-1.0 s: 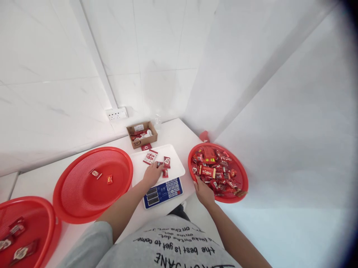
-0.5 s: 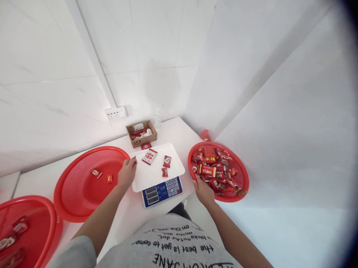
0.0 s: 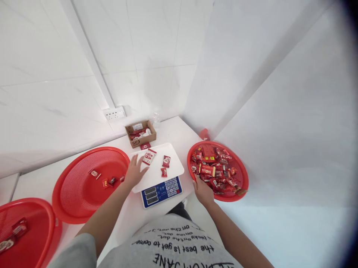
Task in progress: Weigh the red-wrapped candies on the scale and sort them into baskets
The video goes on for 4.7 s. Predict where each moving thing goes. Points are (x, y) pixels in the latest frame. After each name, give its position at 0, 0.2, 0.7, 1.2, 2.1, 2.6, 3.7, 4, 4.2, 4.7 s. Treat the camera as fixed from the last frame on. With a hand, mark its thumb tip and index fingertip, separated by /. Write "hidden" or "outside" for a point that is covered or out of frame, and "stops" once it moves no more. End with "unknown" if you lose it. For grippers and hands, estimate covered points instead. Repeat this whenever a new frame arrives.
white and red snack packet: (149, 157) (153, 154) (167, 161) (157, 155) (130, 174) (111, 188) stops
red candy with white logo: (166, 161) (166, 161) (172, 163) (158, 154) hidden hidden hidden hidden hidden hidden
small red candy: (164, 172) (164, 172) (159, 171) (154, 170) hidden hidden hidden hidden hidden hidden
left hand: (147, 166)/(143, 156) (162, 162)/(157, 153) (174, 166)/(172, 161) (160, 156)/(159, 154) unknown
right hand: (194, 180)/(194, 174) (194, 180)/(195, 174) (194, 180)/(195, 174) (194, 181)/(195, 174) (196, 177)/(197, 174) (197, 179)/(198, 176) (195, 175)/(195, 176) (200, 170)/(199, 172) (208, 163)/(206, 162) (169, 154)/(170, 159)

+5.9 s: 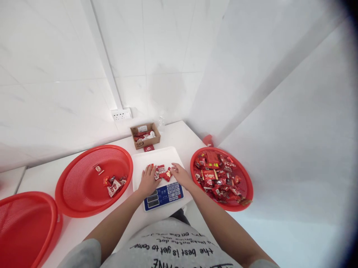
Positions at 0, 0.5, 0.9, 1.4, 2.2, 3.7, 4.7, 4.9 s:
red candy with yellow picture: (167, 175) (168, 174) (171, 173) (166, 175) hidden hidden (151, 177) (151, 177)
orange-red candy: hidden (165, 166) (168, 166) (171, 167) (165, 171) hidden (157, 165) (157, 165)
red candy with white logo: (157, 175) hidden hidden hidden hidden hidden (148, 171) (148, 171)
left hand: (159, 178)/(156, 166) (164, 176)/(159, 164) (174, 177)/(172, 166) (168, 178)/(165, 165) (166, 176)/(164, 167) (163, 173)/(160, 163) (148, 188)/(147, 180) (145, 191)/(145, 184)
right hand: (170, 169)/(170, 163) (181, 168)/(182, 160) (195, 184)/(197, 176) (194, 184)/(197, 176) (194, 184)/(196, 176) (194, 184)/(197, 177) (198, 181)/(195, 181) (198, 177)/(197, 177)

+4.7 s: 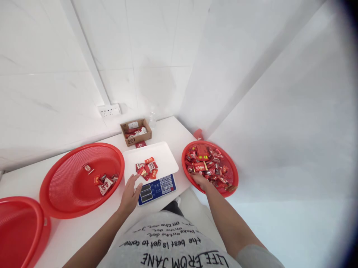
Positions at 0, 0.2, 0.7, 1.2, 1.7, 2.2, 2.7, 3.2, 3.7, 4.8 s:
orange-red candy: (149, 160) (149, 160) (149, 160) (149, 160) (149, 160) (149, 160) (154, 173) stops
red candy with white logo: hidden hidden (195, 171) (166, 165) (163, 167) (164, 167) (154, 163) (144, 158) (145, 160) (148, 154)
left hand: (140, 184)/(140, 176) (137, 187)/(137, 180) (142, 186)/(143, 180) (144, 189)/(146, 183) (145, 188)/(146, 182) (163, 172)/(168, 167) (149, 164)/(155, 155) (152, 170)/(151, 161) (145, 176)/(145, 167) (149, 155)/(147, 151)
right hand: (189, 173)/(187, 174) (189, 170)/(188, 170) (191, 169)/(190, 169) (169, 170)/(168, 171) (186, 172)/(187, 169) (186, 173)/(186, 172) (187, 173)/(186, 172) (186, 173)/(186, 172) (186, 173)/(186, 172) (194, 178)/(191, 177)

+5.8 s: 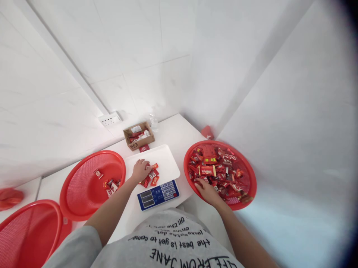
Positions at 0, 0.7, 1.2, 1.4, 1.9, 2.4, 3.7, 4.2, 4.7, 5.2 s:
red plastic mesh basket: (93, 185) (93, 185) (93, 185) (93, 185) (93, 185) (91, 187) hidden hidden outside outside
red plastic mesh basket: (26, 241) (26, 241) (26, 241) (26, 241) (26, 241) (26, 241) hidden hidden (61, 183) (81, 174)
orange-red candy: (154, 167) hidden hidden hidden hidden (153, 176) stops
left hand: (151, 166)/(150, 163) (156, 181)/(155, 171) (155, 185)/(157, 172) (157, 181)/(157, 168) (154, 178)/(156, 167) (121, 189)/(119, 181) unknown
right hand: (196, 184)/(194, 179) (190, 186)/(193, 179) stops

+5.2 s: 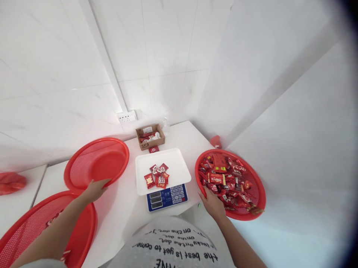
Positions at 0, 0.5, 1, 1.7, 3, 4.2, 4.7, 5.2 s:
red plastic mesh basket: (97, 165) (107, 166) stops
red candy with yellow picture: (149, 180) (150, 181) (138, 174) (118, 167) stops
red candy with white label: (162, 180) (162, 180) (162, 180) (162, 180) (152, 172) hidden (115, 177) (115, 177)
orange-red candy: (161, 185) (161, 185) (161, 185) (161, 185) (161, 185) (130, 168) (133, 162) (133, 162)
orange-red candy: (166, 176) (166, 176) (166, 176) (166, 176) (166, 176) (166, 176) (168, 175) (137, 165)
red candy with white logo: (154, 170) (154, 170) (154, 170) (156, 170) (127, 171) hidden hidden hidden
left hand: (107, 186)/(111, 180) (150, 179)/(150, 172) (141, 172)/(140, 169) (154, 173)/(159, 168) (150, 173)/(151, 171) (130, 170)/(132, 164) (165, 176)/(169, 175) (137, 166)/(137, 166)

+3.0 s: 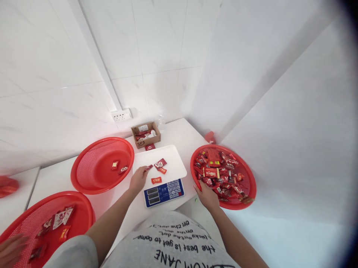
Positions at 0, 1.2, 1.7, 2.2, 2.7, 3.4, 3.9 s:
red candy with white label: (148, 168) hidden (111, 174) stops
orange-red candy: (157, 180) (126, 165) (128, 159) stops
orange-red candy: (162, 170) (162, 170) (164, 171) (133, 163) (127, 165) stops
red candy with white logo: (161, 163) (161, 163) (161, 163) (161, 163) (163, 163) (120, 170) (115, 177)
left hand: (147, 170)/(148, 168) (127, 168)/(129, 162) (161, 172)/(165, 171) (133, 163)/(134, 164) (161, 168)/(164, 163) (124, 168)/(118, 160) (152, 182)/(152, 174)
right hand: (196, 185)/(198, 180) (196, 186)/(198, 180) (196, 185)/(198, 180) (196, 185)/(198, 180) (196, 185)/(198, 180) (202, 181)/(202, 177) (201, 184)/(205, 177)

